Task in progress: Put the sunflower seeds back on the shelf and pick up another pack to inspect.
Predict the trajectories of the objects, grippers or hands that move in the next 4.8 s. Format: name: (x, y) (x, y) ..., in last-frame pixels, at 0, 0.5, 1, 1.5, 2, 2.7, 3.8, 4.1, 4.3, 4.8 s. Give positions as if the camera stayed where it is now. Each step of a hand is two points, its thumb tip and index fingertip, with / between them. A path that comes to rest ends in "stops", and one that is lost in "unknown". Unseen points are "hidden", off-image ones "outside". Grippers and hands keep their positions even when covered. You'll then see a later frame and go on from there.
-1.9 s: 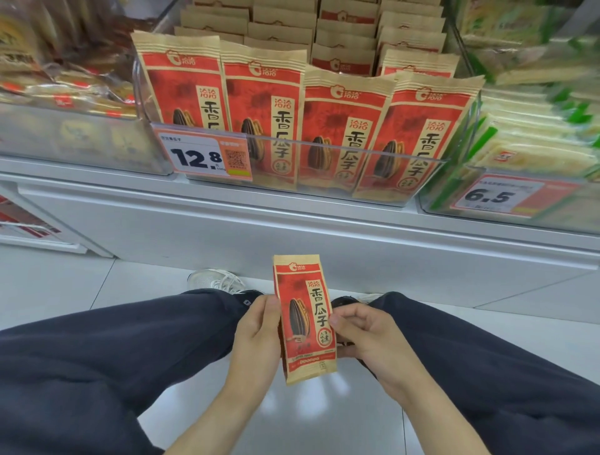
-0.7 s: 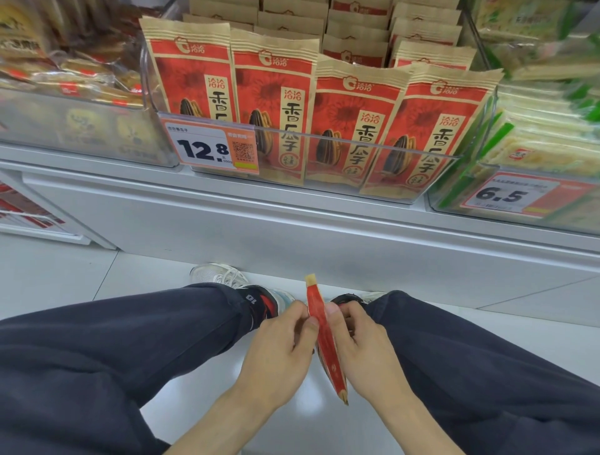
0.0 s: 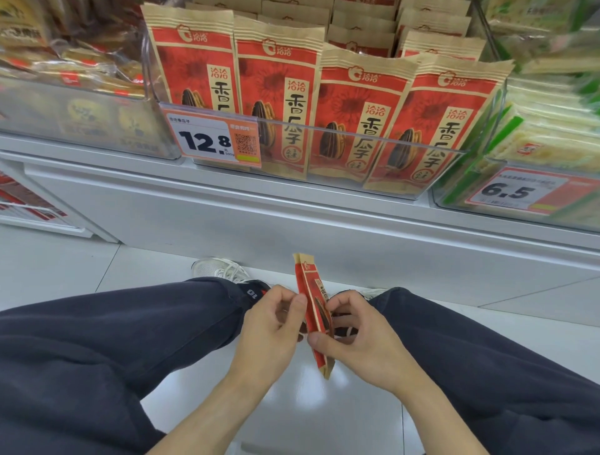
red and tan sunflower seed pack: (315, 314) (336, 288) (339, 286) (342, 284) (333, 283) (316, 324) (293, 301) (313, 279) (313, 278) (312, 292)
left hand: (302, 295)/(307, 306) (329, 325)/(326, 328) (323, 329)/(327, 336) (321, 326)/(328, 334) (326, 326)/(326, 311) (313, 302)/(301, 267) (276, 271)/(282, 273) (329, 314)/(319, 278) (325, 316)/(329, 289) (307, 294)/(316, 291)
right hand: (307, 338)/(324, 313) (334, 302)/(341, 312) (335, 325)/(343, 310) (338, 335)/(344, 308) (334, 342)/(347, 310) (331, 303)/(333, 299) (316, 334)/(309, 308) (334, 309)/(327, 299) (333, 313)/(329, 298) (321, 314)/(336, 293)

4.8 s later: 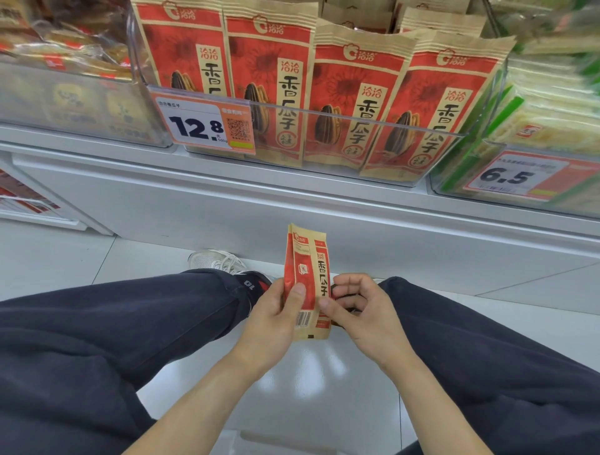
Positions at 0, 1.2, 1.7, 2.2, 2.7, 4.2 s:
red and tan sunflower seed pack: (308, 281) (310, 331) (335, 310) (325, 305) (310, 310) hidden
left hand: (304, 283)/(313, 280) (301, 286)/(305, 270) (340, 326)/(325, 268) (326, 341)/(317, 267) (342, 336)/(340, 282) (317, 74)/(317, 65)
right hand: (318, 303)/(333, 282) (320, 295)/(308, 306) (358, 275)/(348, 277) (336, 297)/(337, 266) (337, 288)/(322, 280) outside

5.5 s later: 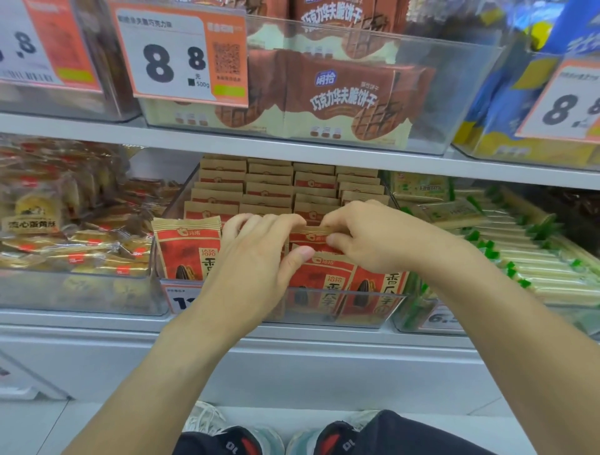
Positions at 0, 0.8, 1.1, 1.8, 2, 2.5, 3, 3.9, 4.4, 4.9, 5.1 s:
red and tan sunflower seed pack: (315, 212) (315, 212) (319, 224) (333, 194) (350, 220) (310, 453) outside (305, 439) outside outside outside
left hand: (314, 242)/(308, 218) (312, 239)/(318, 234) (304, 250)/(309, 257) (308, 191)/(304, 157) (293, 151)/(304, 158) (291, 386)/(302, 408) (279, 435)/outside (286, 446)/(286, 431) (269, 424)/(287, 436) (319, 453)/outside (321, 454)/outside
right hand: (323, 237)/(323, 256) (324, 226)/(324, 245) (331, 218)/(332, 203) (383, 157)/(397, 149) (428, 101)/(485, 79) (335, 384)/(315, 415) (321, 444)/(315, 449) outside/(317, 423) outside/(310, 449) (321, 447)/(314, 409) (322, 443)/(305, 417)

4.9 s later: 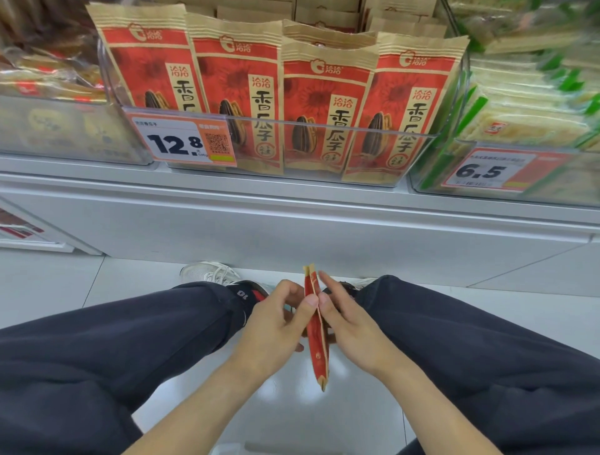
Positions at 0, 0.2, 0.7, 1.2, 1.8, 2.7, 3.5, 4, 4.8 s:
red and tan sunflower seed pack: (316, 327) (321, 329) (322, 333) (303, 298) (322, 273) (315, 272) (316, 301) (302, 311) (296, 322)
left hand: (316, 296)/(312, 299) (317, 297)/(310, 305) (310, 298)/(321, 298) (296, 279)/(293, 280) (314, 317)/(317, 326) (307, 310)/(309, 320) (293, 325)/(300, 339) (281, 280)/(286, 299) (284, 278)/(282, 269)
right hand: (317, 292)/(314, 265) (318, 288)/(304, 270) (318, 286)/(301, 290) (308, 316)/(312, 286) (327, 282)/(331, 301) (322, 312)/(322, 295) (325, 293)/(329, 280) (315, 307)/(318, 294) (319, 297)/(309, 305)

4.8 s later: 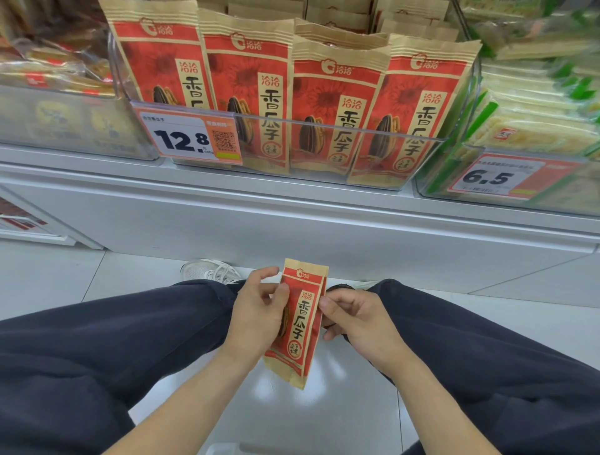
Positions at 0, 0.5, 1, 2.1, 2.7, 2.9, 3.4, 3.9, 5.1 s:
red and tan sunflower seed pack: (296, 323) (308, 331) (301, 326) (323, 279) (311, 285) (301, 288) (312, 310) (306, 328) (326, 297)
left hand: (285, 279)/(284, 269) (305, 283)/(326, 283) (293, 279)/(309, 305) (328, 328)/(324, 261) (322, 291)/(329, 273) (299, 275)/(308, 276) (294, 285)/(307, 296) (309, 289)/(302, 262) (325, 325)/(317, 262)
right hand: (320, 298)/(310, 306) (320, 298)/(316, 302) (307, 306)/(309, 300) (332, 299)/(326, 267) (317, 310)/(319, 276) (315, 307)/(312, 282) (330, 288)/(329, 281) (326, 294)/(320, 300) (335, 290)/(338, 263)

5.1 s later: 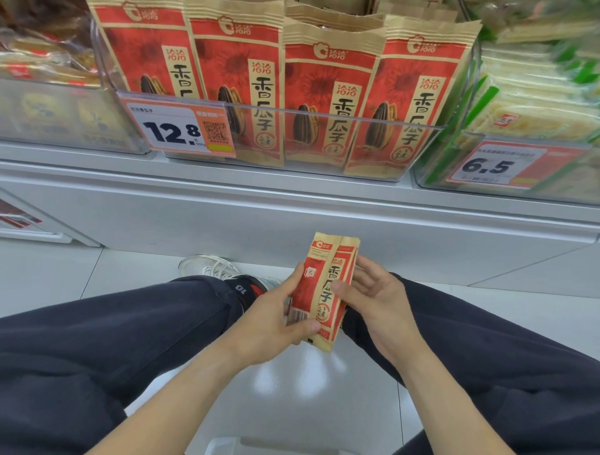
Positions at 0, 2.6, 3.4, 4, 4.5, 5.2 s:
red and tan sunflower seed pack: (323, 291) hidden (327, 13) (334, 20) stops
red and tan sunflower seed pack: hidden hidden outside (331, 9) outside (292, 307)

